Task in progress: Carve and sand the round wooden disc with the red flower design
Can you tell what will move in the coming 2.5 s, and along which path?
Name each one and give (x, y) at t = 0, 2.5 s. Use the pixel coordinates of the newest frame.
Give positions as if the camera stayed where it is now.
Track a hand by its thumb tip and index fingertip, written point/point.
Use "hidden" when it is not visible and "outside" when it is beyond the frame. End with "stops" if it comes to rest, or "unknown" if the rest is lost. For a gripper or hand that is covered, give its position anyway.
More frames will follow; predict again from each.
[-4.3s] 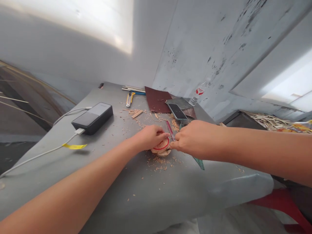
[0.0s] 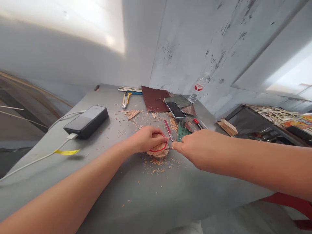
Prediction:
right hand: (198, 154)/(185, 155) (195, 147)/(194, 154)

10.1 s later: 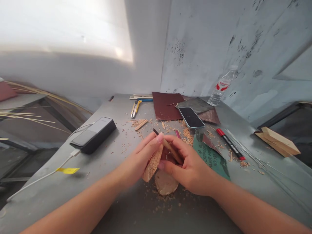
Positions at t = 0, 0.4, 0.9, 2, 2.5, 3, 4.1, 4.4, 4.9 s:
wooden disc with red flower design: (153, 163) (162, 141) (156, 140) (145, 141) (149, 146) (147, 146) (153, 147) (147, 140) (149, 141)
wooden-handled carving knife: (169, 147) (176, 136) (181, 132) (173, 153) (170, 155) (168, 152) (172, 142) (173, 139) (175, 165)
left hand: (162, 135)/(163, 149) (164, 142)/(176, 135) (166, 148)/(167, 127) (142, 123)/(161, 131) (153, 124)/(160, 136) (152, 126)/(163, 135) (148, 124)/(170, 142) (142, 120)/(164, 133) (144, 121)/(167, 127)
right hand: (156, 164)/(154, 145) (165, 142)/(166, 137) (177, 135)/(170, 133) (167, 153)/(164, 162) (166, 155)/(170, 173) (167, 151)/(163, 164) (154, 170)/(158, 136) (167, 143)/(167, 128) (197, 141)/(193, 133)

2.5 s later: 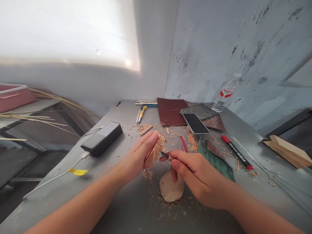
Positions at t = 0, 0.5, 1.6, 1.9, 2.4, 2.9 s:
wooden disc with red flower design: (155, 151) (153, 151) (158, 152) (153, 145) (155, 146) (160, 150)
wooden-handled carving knife: (175, 161) (174, 158) (178, 148) (179, 146) (181, 170) (181, 170)
green-backed sandpaper sheet: (216, 159) (216, 159) (216, 159) (216, 159) (216, 159) (229, 182)
left hand: (159, 131)/(166, 141) (159, 132)/(169, 141) (154, 130)/(175, 148) (148, 126)/(169, 139) (150, 127)/(172, 133) (156, 131)/(173, 136)
right hand: (171, 160)/(175, 179) (172, 157)/(168, 170) (159, 175)/(164, 142) (172, 149)/(172, 134) (201, 148)/(198, 139) (201, 140)/(205, 141)

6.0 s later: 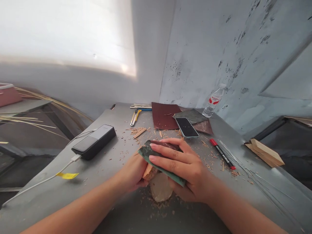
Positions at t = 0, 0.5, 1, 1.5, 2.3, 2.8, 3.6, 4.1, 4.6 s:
wooden disc with red flower design: (150, 172) (144, 174) (152, 163) (160, 152) (162, 158) (164, 164) (166, 167) (179, 181) hidden
green-backed sandpaper sheet: (162, 161) (162, 162) (183, 150) (183, 149) (179, 150) (177, 150) (174, 150) (190, 161) (186, 160)
left hand: (161, 147)/(156, 160) (158, 142)/(155, 155) unknown
right hand: (169, 172)/(151, 158) (169, 183)/(149, 169) (180, 152)/(168, 139) (176, 150)/(166, 137) (172, 152)/(164, 131) (173, 154)/(165, 131) (172, 154)/(163, 132) (194, 170)/(175, 138) (193, 169)/(172, 138)

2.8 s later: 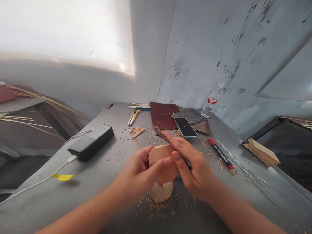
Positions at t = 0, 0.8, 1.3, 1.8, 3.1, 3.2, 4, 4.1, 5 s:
wooden disc with red flower design: (163, 164) (165, 167) (179, 181) hidden (165, 170) (153, 151) (170, 181) (166, 166) (160, 154)
green-backed sandpaper sheet: (176, 150) (173, 149) (191, 155) (185, 154) (166, 146) (174, 154) (173, 146) (180, 147) (180, 161)
left hand: (172, 153)/(169, 156) (173, 154)/(170, 162) (180, 209)/(183, 163) unknown
right hand: (172, 154)/(164, 131) (171, 154)/(162, 132) (195, 170)/(175, 138) (194, 169)/(172, 138) (170, 154)/(159, 136) (170, 155)/(159, 134) (177, 149)/(165, 135) (182, 146)/(168, 133) (171, 149)/(161, 139)

